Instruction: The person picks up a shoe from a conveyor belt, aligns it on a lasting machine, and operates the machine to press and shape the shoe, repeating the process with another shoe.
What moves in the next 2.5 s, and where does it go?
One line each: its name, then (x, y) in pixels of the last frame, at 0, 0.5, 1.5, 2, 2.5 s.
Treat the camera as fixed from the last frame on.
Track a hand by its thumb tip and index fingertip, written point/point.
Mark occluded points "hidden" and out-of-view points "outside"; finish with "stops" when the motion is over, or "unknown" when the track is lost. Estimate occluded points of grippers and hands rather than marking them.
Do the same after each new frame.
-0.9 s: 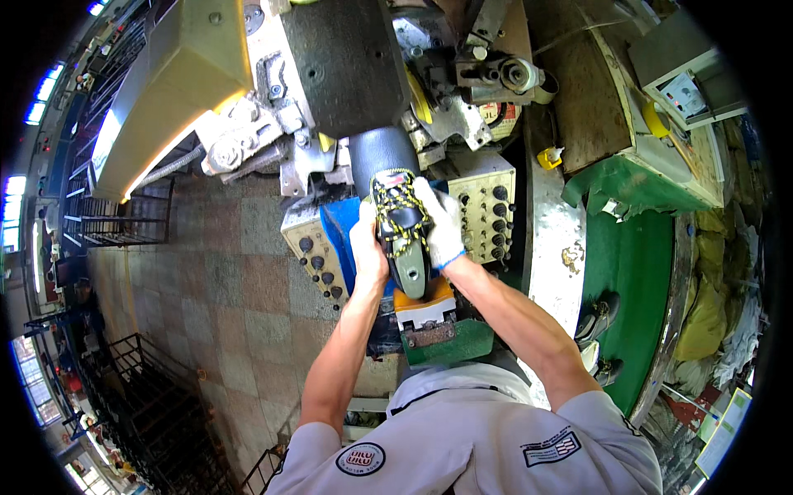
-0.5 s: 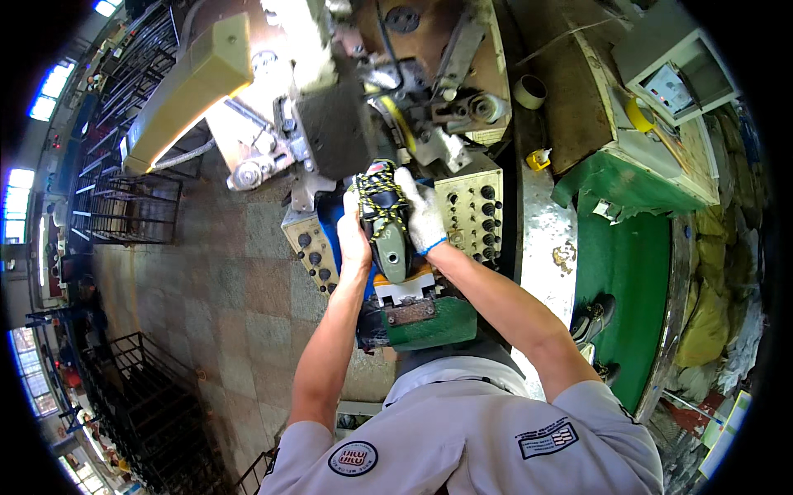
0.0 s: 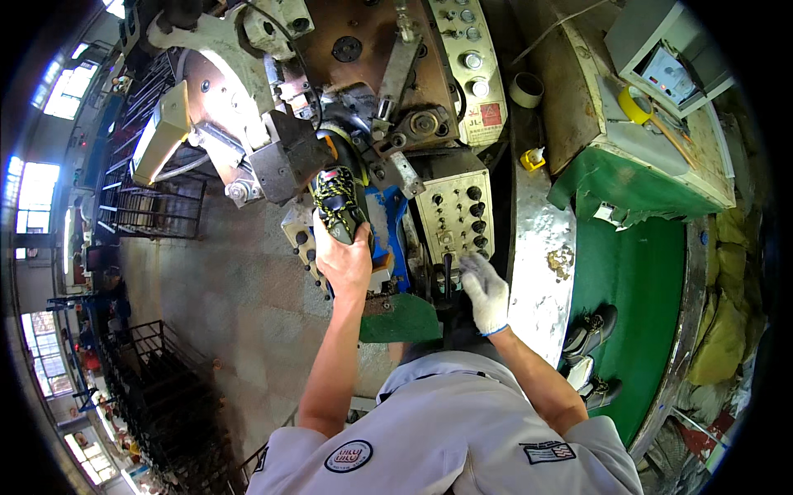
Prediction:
black and gray shoe with yellow laces and white insole on a last: (337, 198) (335, 200) (340, 194) (416, 308) (447, 337)
left hand: (361, 226)/(329, 206) (360, 228)/(331, 207) (365, 223)/(345, 205) (382, 306)/(408, 294) (469, 300)/(480, 250)
right hand: (465, 274)/(473, 255) (433, 287)/(448, 250) (460, 270)/(477, 244) (467, 269)/(412, 221) (469, 315)/(458, 273)

